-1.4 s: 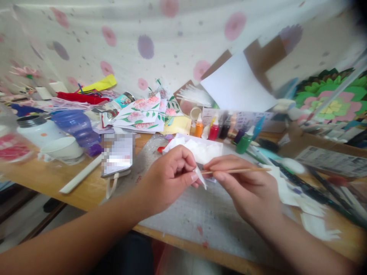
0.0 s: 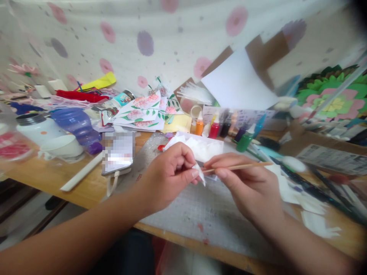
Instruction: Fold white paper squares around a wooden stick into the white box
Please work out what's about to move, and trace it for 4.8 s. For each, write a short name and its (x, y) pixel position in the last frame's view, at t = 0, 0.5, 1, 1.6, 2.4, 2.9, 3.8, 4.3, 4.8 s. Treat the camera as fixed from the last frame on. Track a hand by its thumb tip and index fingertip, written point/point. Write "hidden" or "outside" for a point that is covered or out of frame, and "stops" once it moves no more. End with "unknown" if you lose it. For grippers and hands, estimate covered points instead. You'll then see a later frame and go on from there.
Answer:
thin wooden stick: (237, 167) (236, 168) (239, 146) (235, 166) (232, 163) (232, 165) (233, 165) (241, 145) (233, 166)
left hand: (200, 171)/(192, 168) (200, 171)/(191, 167) (195, 167)/(186, 160) (199, 169)/(191, 165) (199, 170)/(191, 165) (199, 169)/(191, 167) (202, 170)/(192, 166) (196, 167)/(188, 163) (199, 170)/(191, 165)
right hand: (215, 169)/(210, 175) (213, 171)/(208, 177) (222, 146)/(221, 148) (211, 169)/(207, 171) (213, 167)/(210, 167) (212, 169)/(209, 169) (213, 168)/(209, 172) (227, 144)/(226, 147) (211, 168)/(208, 169)

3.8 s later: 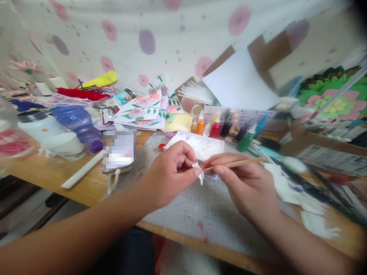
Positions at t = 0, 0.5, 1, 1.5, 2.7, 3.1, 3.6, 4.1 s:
thin wooden stick: (234, 164) (242, 144) (234, 165) stops
right hand: (214, 166)/(210, 170) (228, 143)/(227, 146) (212, 167)/(209, 168) stops

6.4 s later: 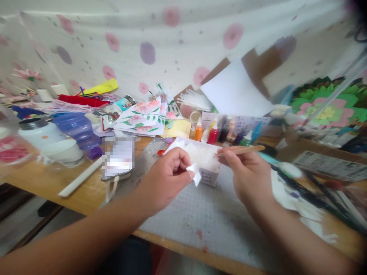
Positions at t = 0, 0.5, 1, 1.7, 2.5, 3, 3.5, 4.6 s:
thin wooden stick: (241, 151) (232, 168) (229, 152) (250, 176) (232, 172) (235, 172) (233, 172) (232, 175)
small stack of white paper squares: (195, 174) (196, 172) (186, 167) (198, 171) (199, 177) stops
left hand: (194, 173)/(188, 169) (194, 172)/(192, 169) (186, 165)/(187, 161) (197, 178)/(194, 171) (200, 179)/(197, 169) (202, 182)/(197, 171) (199, 178)/(196, 169) (199, 178)/(193, 170)
right hand: (224, 150)/(221, 153) (211, 169)/(207, 170) (219, 151)/(217, 155) (223, 175)/(221, 171) (213, 173)/(209, 177) (214, 175)/(209, 179) (212, 174)/(208, 177) (211, 178)/(207, 181)

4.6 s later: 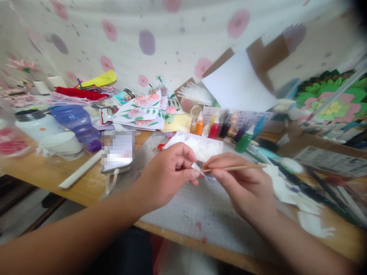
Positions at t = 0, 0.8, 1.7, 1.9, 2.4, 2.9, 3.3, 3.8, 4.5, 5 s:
thin wooden stick: (234, 168) (233, 170) (237, 164) (239, 165) (237, 167) (233, 168) (232, 165) (233, 161) (236, 159) (235, 151)
small stack of white paper squares: (198, 170) (197, 170) (199, 174) (200, 176) (200, 178) (196, 171) (200, 171) (198, 167) (193, 158) (197, 162)
left hand: (199, 171)/(194, 163) (200, 170)/(195, 164) (202, 171)/(196, 174) (200, 171)/(195, 175) (202, 173)/(197, 176) (196, 168)/(191, 173) (200, 165)/(196, 173) (196, 164)/(191, 172) (191, 155)/(191, 166) (196, 161)/(193, 167)
right hand: (212, 170)/(208, 173) (210, 170)/(206, 174) (220, 168)/(217, 168) (217, 168)/(215, 167) (214, 169)/(209, 171) (211, 168)/(205, 171) (211, 165)/(207, 167) (214, 162)/(209, 166) (216, 158)/(212, 159) (219, 152)/(218, 154)

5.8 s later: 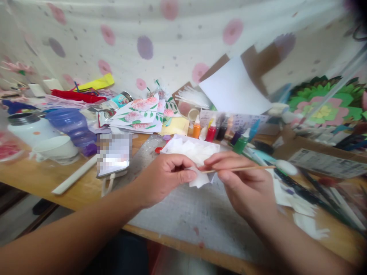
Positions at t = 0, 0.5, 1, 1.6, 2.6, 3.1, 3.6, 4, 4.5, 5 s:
thin wooden stick: (237, 170) (234, 176) (238, 180) (238, 179) (234, 180) (226, 176) (223, 175) (225, 171) stops
small stack of white paper squares: (199, 179) (195, 179) (192, 187) (195, 186) (195, 188) (192, 186) (190, 186) stops
left hand: (198, 175)/(196, 179) (199, 177)/(191, 183) (199, 179)/(198, 183) (201, 179)/(198, 185) (200, 179)/(199, 187) (198, 173)/(191, 189) (199, 171)/(192, 188) (197, 169)/(193, 187) (198, 167)/(194, 186) (198, 166)/(188, 185)
right hand: (218, 173)/(216, 171) (214, 179)/(209, 178) (214, 182)/(209, 180) (213, 182)/(207, 180) (211, 182)/(205, 181) (210, 178)/(202, 182) (208, 178)/(201, 181) (209, 178)/(204, 176) stops

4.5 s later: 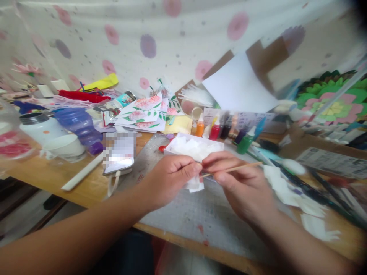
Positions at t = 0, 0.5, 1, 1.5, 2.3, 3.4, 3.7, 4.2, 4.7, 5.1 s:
thin wooden stick: (232, 170) (230, 168) (231, 169) (235, 172) (233, 178) (229, 147) (244, 147) (251, 148) (234, 174) (240, 171)
small stack of white paper squares: (195, 183) (196, 182) (196, 182) (200, 183) (199, 181) (187, 151) (189, 154) (190, 156) (196, 161) (196, 165)
left hand: (203, 165)/(198, 184) (203, 164)/(193, 183) (204, 165)/(189, 183) (204, 167)/(197, 185) (208, 182)/(197, 186) (192, 147)/(187, 155) (192, 154)/(189, 153) (197, 163)/(193, 148) (197, 157)/(196, 161) (202, 168)/(202, 167)
right hand: (214, 177)/(211, 175) (213, 175)/(208, 175) (209, 175)/(208, 174) (211, 175)/(208, 175) (211, 177)/(207, 177) (217, 145)/(214, 150) (228, 143)/(224, 145) (232, 146)/(229, 147) (218, 175)/(214, 173) (221, 173)/(220, 171)

